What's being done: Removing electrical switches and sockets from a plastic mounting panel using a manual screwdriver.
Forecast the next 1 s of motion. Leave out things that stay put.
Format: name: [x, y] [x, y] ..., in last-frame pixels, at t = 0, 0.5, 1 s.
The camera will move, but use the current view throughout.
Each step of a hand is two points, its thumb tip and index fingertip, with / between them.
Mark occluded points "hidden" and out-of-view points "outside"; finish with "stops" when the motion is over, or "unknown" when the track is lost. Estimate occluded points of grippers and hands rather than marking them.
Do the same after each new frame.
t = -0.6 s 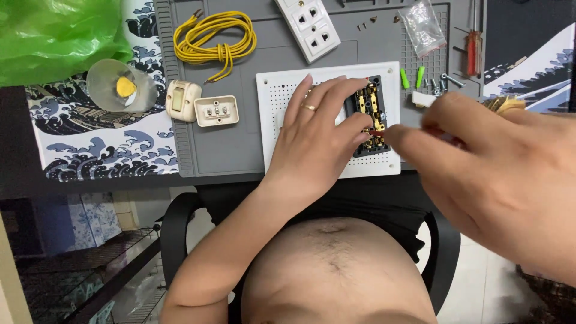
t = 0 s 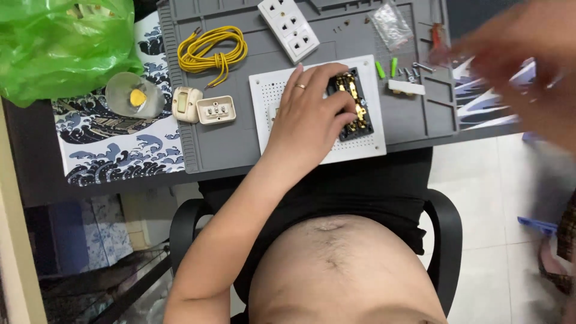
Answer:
large red-handled screwdriver: [455, 69] [490, 55] [490, 55]
left hand: [352, 115]/[346, 116] [352, 103]/[342, 102] [347, 100]/[339, 102]
right hand: [479, 65]/[436, 60] [485, 101]/[508, 80] [398, 272]/[395, 236]

